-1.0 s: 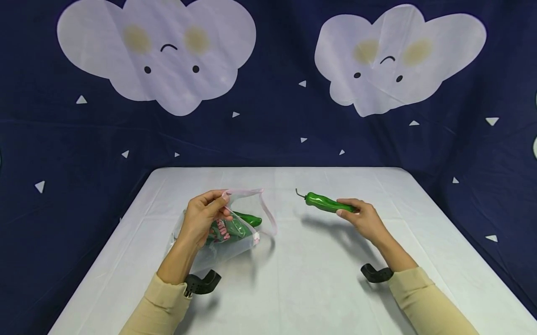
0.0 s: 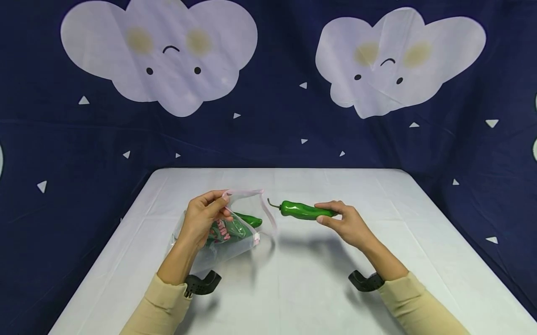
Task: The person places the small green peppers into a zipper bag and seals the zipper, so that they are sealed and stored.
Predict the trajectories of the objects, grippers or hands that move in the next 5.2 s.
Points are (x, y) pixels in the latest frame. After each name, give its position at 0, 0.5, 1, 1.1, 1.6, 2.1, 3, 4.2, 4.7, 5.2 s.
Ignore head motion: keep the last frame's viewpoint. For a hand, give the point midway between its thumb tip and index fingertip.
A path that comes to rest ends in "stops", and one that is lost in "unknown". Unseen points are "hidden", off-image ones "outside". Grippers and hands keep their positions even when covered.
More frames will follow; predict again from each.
small green pepper: (305, 211) (292, 217) (277, 219) (274, 219) (264, 220) (260, 219) (249, 216) (236, 215) (229, 218) (222, 222)
right hand: (316, 213) (303, 218) (287, 218) (285, 219) (274, 219) (269, 218) (261, 215) (250, 212) stops

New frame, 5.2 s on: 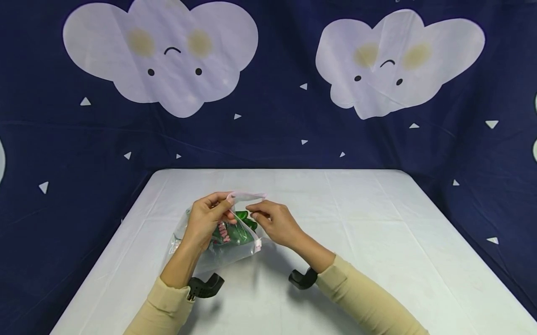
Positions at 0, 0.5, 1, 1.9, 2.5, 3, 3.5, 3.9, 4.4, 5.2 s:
left hand: (235, 198) (240, 200) (243, 199) (255, 210) (259, 214) (258, 221) (259, 236) (258, 247) (258, 259) (259, 280)
right hand: (250, 212) (269, 212) (282, 216) (292, 222) (294, 228) (293, 232) (292, 238) (291, 244) (290, 248) (285, 258)

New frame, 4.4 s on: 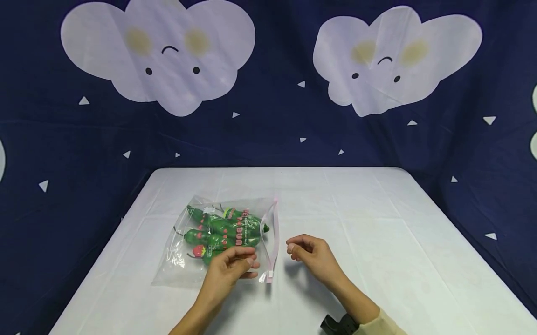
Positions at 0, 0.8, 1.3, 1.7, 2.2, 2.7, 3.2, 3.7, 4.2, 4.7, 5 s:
left hand: (256, 255) (257, 276) (263, 293) (265, 298) (264, 295) (263, 292) (259, 285) stops
right hand: (288, 245) (283, 255) (282, 267) (282, 269) (276, 277) (271, 280) (266, 279) (265, 278) (266, 278) (265, 273) (266, 267)

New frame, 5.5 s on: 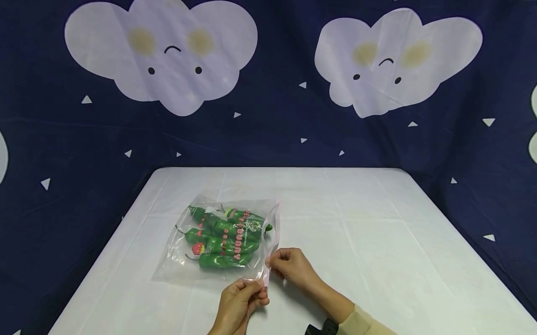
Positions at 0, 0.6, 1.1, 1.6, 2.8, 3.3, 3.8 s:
right hand: (268, 265) (269, 259) (269, 247) (271, 234) (269, 209) (269, 203) (270, 199)

